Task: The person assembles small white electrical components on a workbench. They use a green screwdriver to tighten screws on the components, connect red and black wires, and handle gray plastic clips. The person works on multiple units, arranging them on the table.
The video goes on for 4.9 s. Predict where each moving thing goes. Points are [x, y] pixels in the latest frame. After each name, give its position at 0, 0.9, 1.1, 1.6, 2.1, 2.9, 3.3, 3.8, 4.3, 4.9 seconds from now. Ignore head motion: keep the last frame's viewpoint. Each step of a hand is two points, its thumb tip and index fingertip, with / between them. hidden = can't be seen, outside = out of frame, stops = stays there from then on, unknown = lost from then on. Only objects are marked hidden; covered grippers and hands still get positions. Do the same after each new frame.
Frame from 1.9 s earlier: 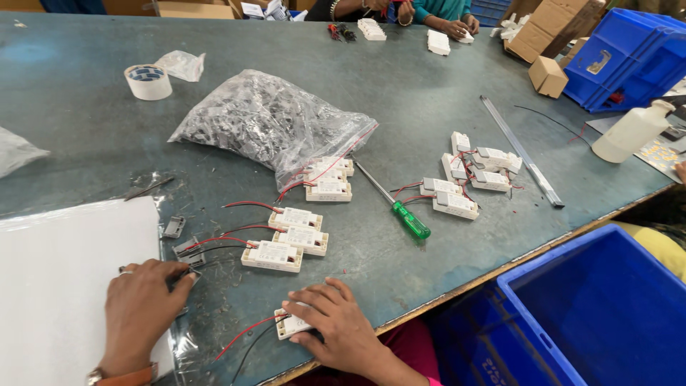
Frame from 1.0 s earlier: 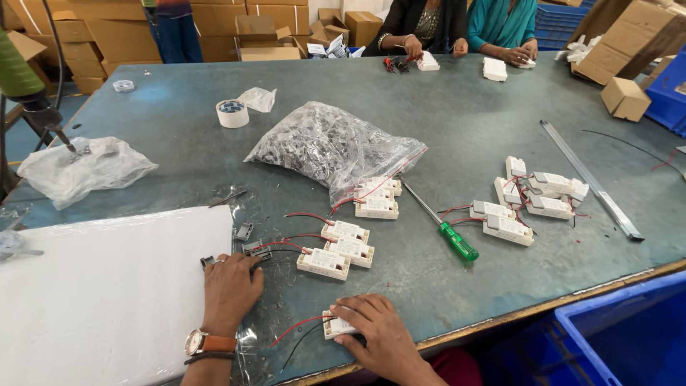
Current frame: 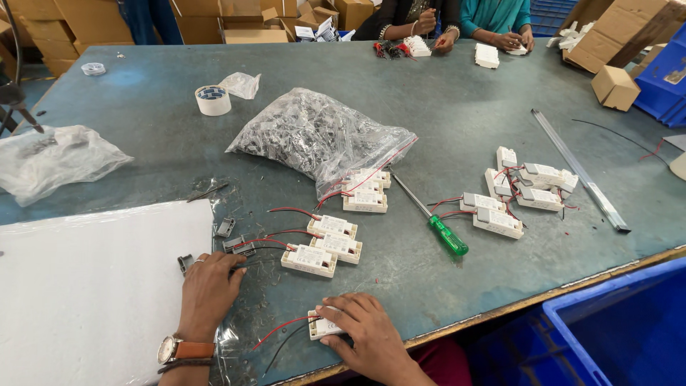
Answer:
white LED driver with wires: [333, 323] [342, 307] [342, 307] [342, 307] [342, 307] [342, 307] [349, 313] [348, 316] [356, 319] [349, 325]
gray plastic clip: hidden [333, 338] [338, 342] [347, 342] [351, 349] [385, 318] [388, 308] [394, 285] [408, 262] [415, 277]
left hand: [243, 271]/[242, 261] [323, 326]/[327, 317] [326, 322]/[330, 316] [335, 329]/[338, 320] [341, 339]/[341, 329] [303, 307]/[294, 291] [319, 311]/[316, 312] [322, 326]/[320, 323] [324, 329]/[324, 319] [317, 334]/[314, 331]
right hand: [323, 342]/[321, 310] [334, 354]/[338, 326] [334, 361]/[340, 322] [341, 362]/[345, 321] [351, 367]/[349, 327] [379, 342]/[380, 300] [390, 327]/[386, 286] [414, 279]/[394, 274] [402, 257]/[410, 253] [402, 282]/[410, 267]

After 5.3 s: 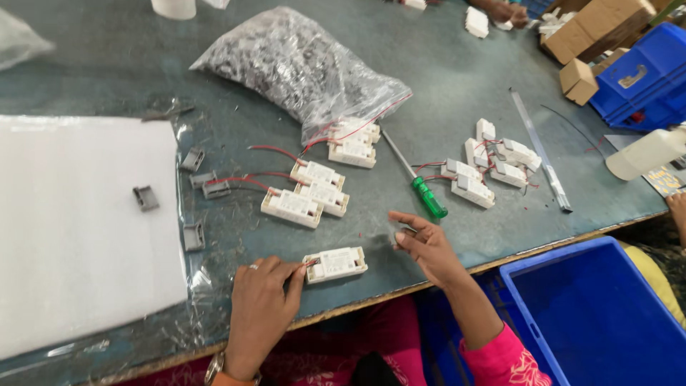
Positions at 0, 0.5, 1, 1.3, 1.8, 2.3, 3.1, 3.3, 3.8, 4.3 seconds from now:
green-handled screwdriver: [415, 178] [415, 178] [415, 178] [415, 178] [415, 178] [415, 178] [415, 178] [422, 197] [478, 188] [437, 215]
gray plastic clip: [405, 233] [346, 251] [357, 257] [360, 260] [333, 284] [338, 274] [322, 261] [325, 258] [335, 256] [342, 254]
left hand: [301, 272]/[297, 272] [313, 272]/[308, 277] [314, 272]/[311, 280] [310, 277]/[310, 282] [314, 280]/[313, 277] [327, 295]/[328, 269] [330, 278]/[327, 266] [330, 274]/[329, 261] [312, 271]/[311, 256] [308, 272]/[307, 275]
right hand: [396, 239]/[389, 216] [343, 271]/[336, 239] [341, 276]/[338, 257] [337, 280]/[328, 250] [336, 285]/[319, 259] [338, 290]/[324, 262] [422, 175]/[429, 178] [412, 198]/[424, 194] [523, 178]/[476, 208] [382, 218]/[373, 229]

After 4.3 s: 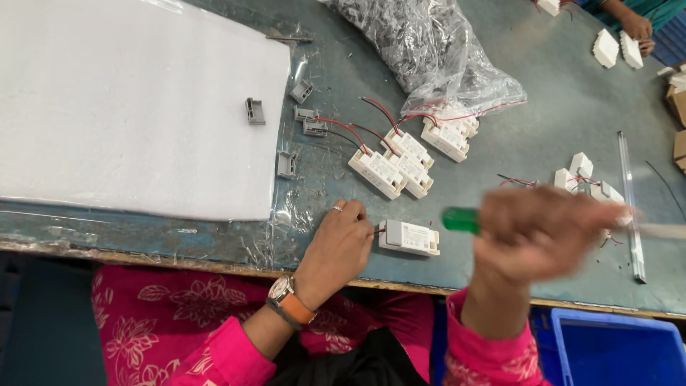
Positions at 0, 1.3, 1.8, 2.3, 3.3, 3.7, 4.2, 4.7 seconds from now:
green-handled screwdriver: [563, 225] [513, 218] [473, 182] [500, 205] stops
white LED driver with wires: [409, 238] [497, 222] [532, 225] stops
white LED driver with wires: [377, 174] [377, 174] [377, 174] [377, 174] [380, 214] [392, 221] [396, 221] [390, 219]
gray plastic clip: [393, 233] hidden [523, 209] stops
gray plastic clip: [286, 164] [286, 164] [316, 173] [412, 133] [395, 208] [390, 215] [391, 216] [380, 215]
left hand: [369, 236]/[366, 238] [354, 214]/[354, 207] [327, 180]/[325, 162] [405, 161]/[419, 88] [356, 215]/[357, 194] [352, 221]/[360, 204] stops
right hand: [484, 209]/[463, 218] [483, 214]/[490, 200] [448, 195]/[462, 169] [402, 151]/[413, 120] [396, 226]/[391, 193] [385, 231]/[380, 194] [383, 232]/[380, 192] [374, 225]/[367, 195]

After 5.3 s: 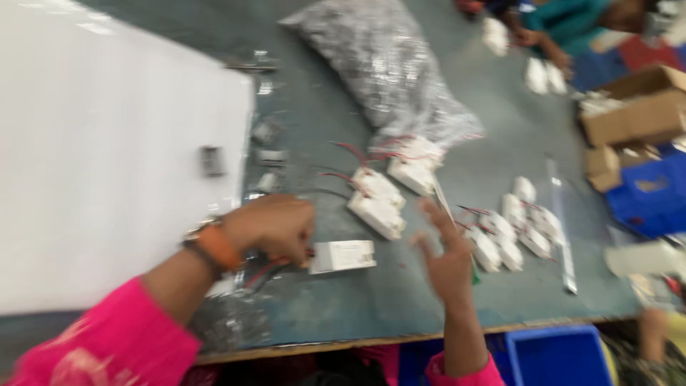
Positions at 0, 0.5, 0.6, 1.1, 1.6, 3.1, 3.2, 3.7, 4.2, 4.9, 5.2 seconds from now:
green-handled screwdriver: [456, 227] [496, 231] [516, 238] [491, 258] [386, 198] [405, 225] [407, 224] [402, 220] stops
white LED driver with wires: [342, 256] [352, 239] [355, 240] [352, 240] [340, 243] [462, 232] stops
white LED driver with wires: [378, 188] [378, 188] [378, 188] [378, 188] [378, 188] [378, 188] [378, 188] [378, 188] [378, 188] [328, 238] [331, 235]
gray plastic clip: [322, 257] [335, 239] [338, 240] [336, 240] [325, 243] [456, 236] stops
gray plastic clip: [271, 158] [271, 158] [271, 158] [271, 158] [271, 158] hidden hidden hidden [322, 183] [313, 245] [305, 245]
left hand: [305, 262]/[291, 253] [316, 250]/[304, 242] [316, 250]/[305, 242] [313, 252]/[302, 245] [309, 251]/[298, 244] [279, 165]/[265, 152] [272, 160]/[263, 151] [273, 167]/[275, 155] [326, 157]/[333, 147] [288, 245]/[276, 236] [287, 245]/[279, 229]
right hand: [418, 231]/[421, 219] [505, 230]/[483, 232] [536, 238]/[494, 250] [449, 233]/[421, 254] [369, 190]/[365, 223] [388, 230]/[398, 194] [390, 228]/[399, 197] [330, 213]/[332, 180] [320, 204]/[330, 159] [318, 263]/[319, 221] [310, 263]/[310, 223]

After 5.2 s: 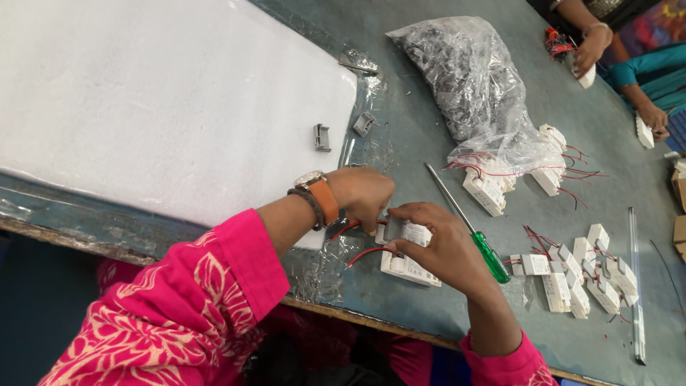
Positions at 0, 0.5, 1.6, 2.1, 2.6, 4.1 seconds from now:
green-handled screwdriver: [474, 233] [474, 233] [465, 226] [550, 164] [550, 208] [452, 216]
white LED driver with wires: [405, 233] [402, 234] [398, 223] [418, 220] [422, 229] [514, 244]
gray plastic clip: [392, 228] [393, 230] [386, 215] [402, 219] [408, 228] [509, 228]
left hand: [365, 234]/[361, 218] [366, 236]/[360, 223] [371, 221]/[362, 223] [389, 226]/[383, 228] [387, 230]/[384, 233] [344, 98]/[342, 95]
right hand: [390, 248]/[394, 214] [390, 245]/[389, 216] [468, 234]/[479, 227] [577, 173]/[552, 172] [531, 189]/[494, 214] [448, 223]/[448, 207]

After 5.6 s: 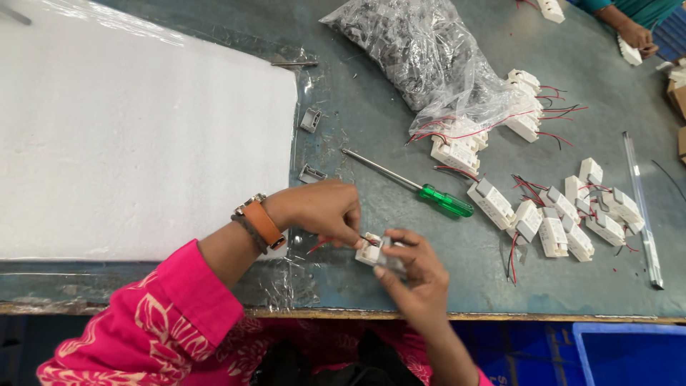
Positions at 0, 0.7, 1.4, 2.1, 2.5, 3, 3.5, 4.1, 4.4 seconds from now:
green-handled screwdriver: [420, 190] [420, 190] [420, 190] [420, 190] [420, 190] [420, 190] [425, 196] [446, 225] [448, 229]
white LED driver with wires: [383, 254] [399, 251] [397, 251] [392, 248] [380, 245] [373, 287] [390, 257] [401, 254] [400, 255]
gray plastic clip: [390, 255] [386, 247] [387, 244] [378, 243] [371, 240] [364, 249] [358, 256] [379, 254] [383, 252]
left hand: [355, 244]/[340, 242] [357, 248]/[354, 244] [355, 254]/[353, 247] [355, 251]/[348, 246] [365, 250]/[354, 257] [356, 259]/[350, 264] [367, 254]/[349, 243] [360, 259]/[349, 258] [359, 260]/[349, 258]
right hand: [377, 271]/[382, 251] [384, 260]/[385, 231] [383, 263]/[387, 231] [385, 261]/[377, 237] [369, 258]/[360, 229] [333, 275]/[328, 268] [405, 207]/[411, 189] [442, 227]/[432, 231] [465, 222]/[441, 234]

